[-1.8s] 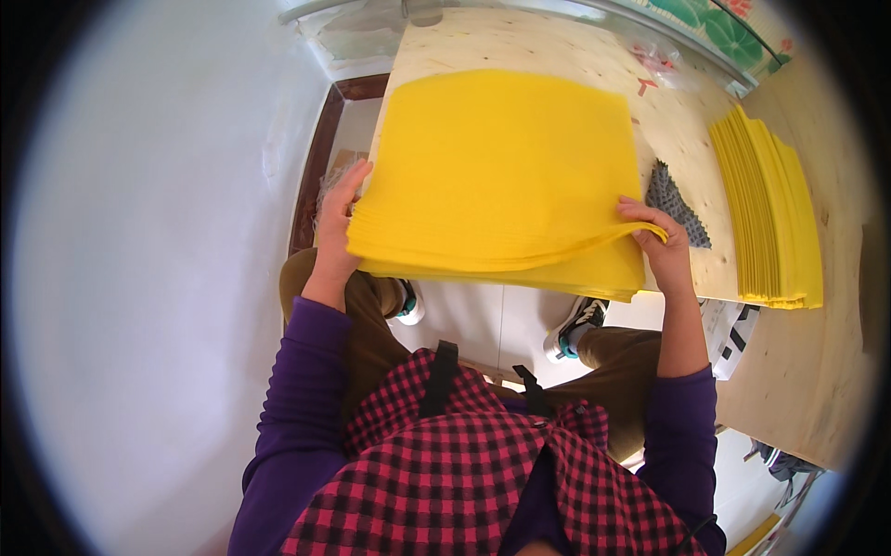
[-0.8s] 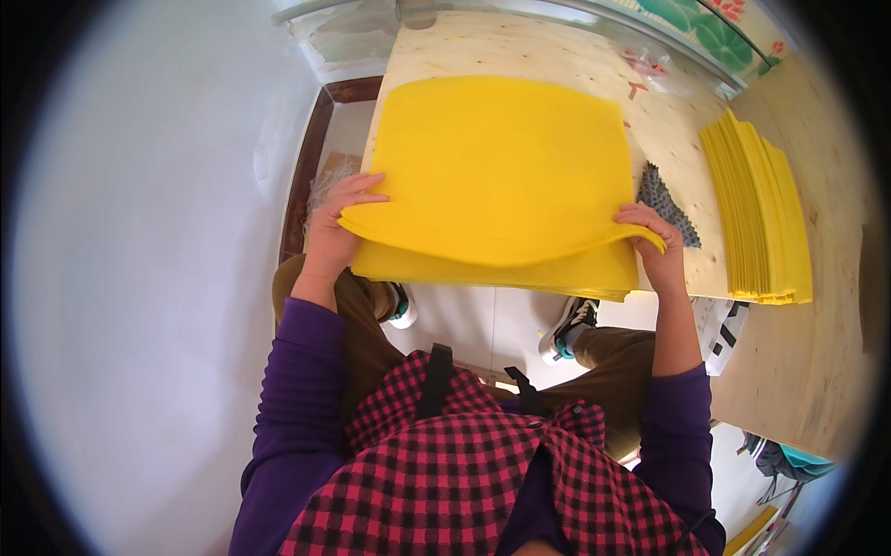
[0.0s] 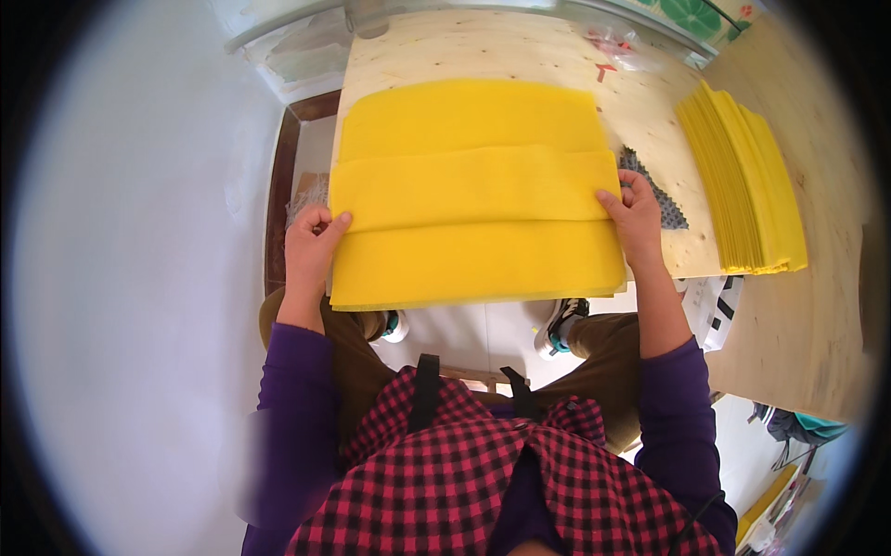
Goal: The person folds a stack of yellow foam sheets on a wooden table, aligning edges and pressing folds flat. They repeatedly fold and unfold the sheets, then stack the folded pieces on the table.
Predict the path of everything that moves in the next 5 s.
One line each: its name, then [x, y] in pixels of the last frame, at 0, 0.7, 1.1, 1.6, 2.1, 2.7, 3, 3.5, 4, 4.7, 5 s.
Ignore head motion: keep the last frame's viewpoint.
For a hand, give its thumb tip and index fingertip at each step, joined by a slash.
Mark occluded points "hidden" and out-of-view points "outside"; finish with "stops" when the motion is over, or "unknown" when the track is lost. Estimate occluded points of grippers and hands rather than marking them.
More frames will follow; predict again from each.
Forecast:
left hand: [346, 215]/[334, 229] [350, 217]/[340, 226] [353, 219]/[341, 226] [356, 219]/[346, 219] [356, 221]/[348, 223] [593, 213]/[581, 174] [485, 199]/[456, 157] [433, 196]/[396, 160] unknown
right hand: [598, 191]/[610, 175] [529, 204]/[538, 154] [411, 240]/[428, 180] [402, 241]/[421, 179] [540, 209]/[581, 172] [547, 216]/[571, 171] [538, 203]/[575, 168] [458, 200]/[491, 156] [562, 207]/[600, 178] [626, 213]/[609, 218] [627, 197]/[608, 206]

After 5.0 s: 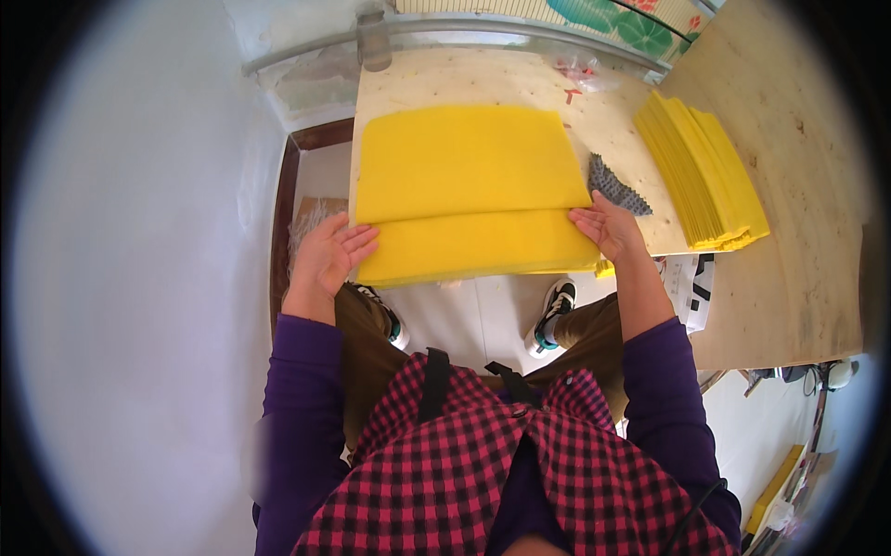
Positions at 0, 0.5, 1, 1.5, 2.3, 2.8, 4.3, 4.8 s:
bunch of yellow sheets: [469, 160] [470, 160] [472, 173] [468, 173] [472, 172] [469, 176] [467, 175] [458, 175]
left hand: [341, 213]/[355, 216] [345, 184]/[349, 187] [362, 140]/[360, 137] [365, 145]/[357, 131] [351, 169]/[353, 161] [352, 185]/[360, 177] [352, 171]/[363, 163] [358, 170]/[366, 155]
right hand: [595, 190]/[581, 201] [586, 197]/[582, 204] [572, 149]/[574, 157] [566, 146]/[564, 144] [576, 160]/[578, 158] [588, 172]/[582, 170] [574, 151]/[575, 149] [575, 152]/[576, 149]

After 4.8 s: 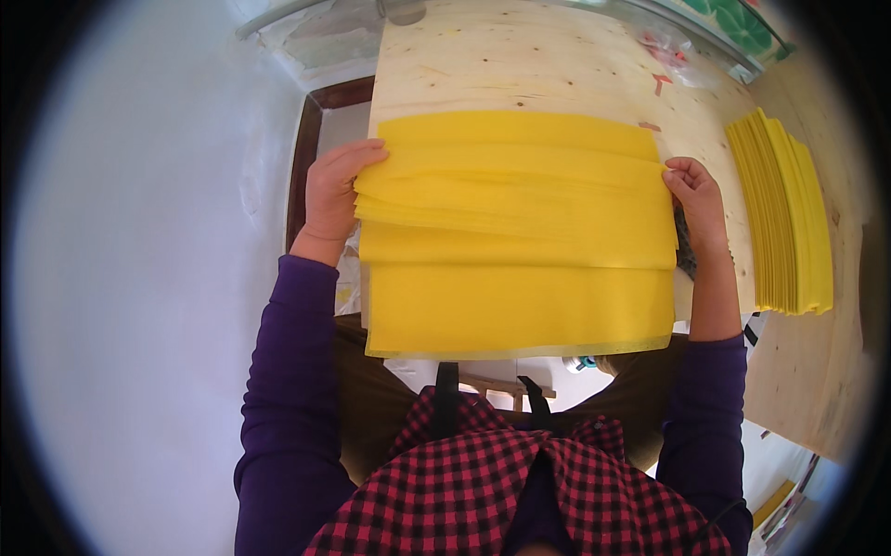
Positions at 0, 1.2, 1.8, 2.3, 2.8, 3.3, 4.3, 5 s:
bunch of yellow sheets: [512, 188] [516, 186] [522, 186] [521, 181] [521, 178] [524, 178] [530, 172] [531, 164]
left hand: [375, 173]/[385, 154] [371, 158]/[385, 147] [368, 157]/[384, 145] [365, 158]/[386, 145] [562, 172]/[552, 128] [476, 160]/[432, 123] [466, 159]/[421, 124] [455, 154]/[420, 118]
right hand: [665, 172]/[666, 165] [664, 172]/[663, 165] [526, 179]/[543, 120] [567, 192]/[604, 147] [563, 186]/[600, 146] [564, 183]/[600, 146] [597, 170]/[638, 147] unknown

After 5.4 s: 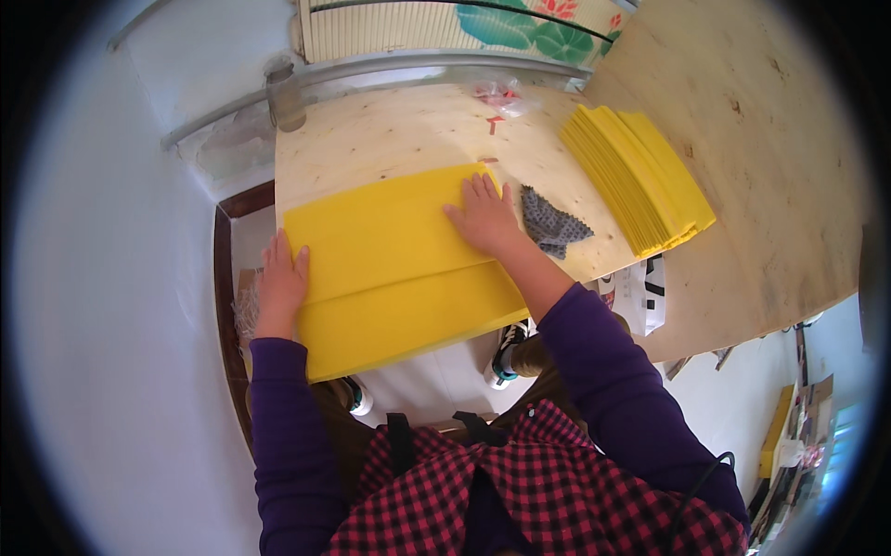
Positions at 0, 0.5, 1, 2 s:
bunch of yellow sheets: [394, 229] [386, 232] [379, 234] [461, 138]
left hand: [305, 249]/[280, 230] [311, 247]/[284, 228] [308, 242]/[278, 225] [431, 168]/[434, 159]
right hand: [446, 209]/[468, 181] [400, 210]/[399, 194] [385, 221]/[384, 207] [480, 192]/[466, 176]

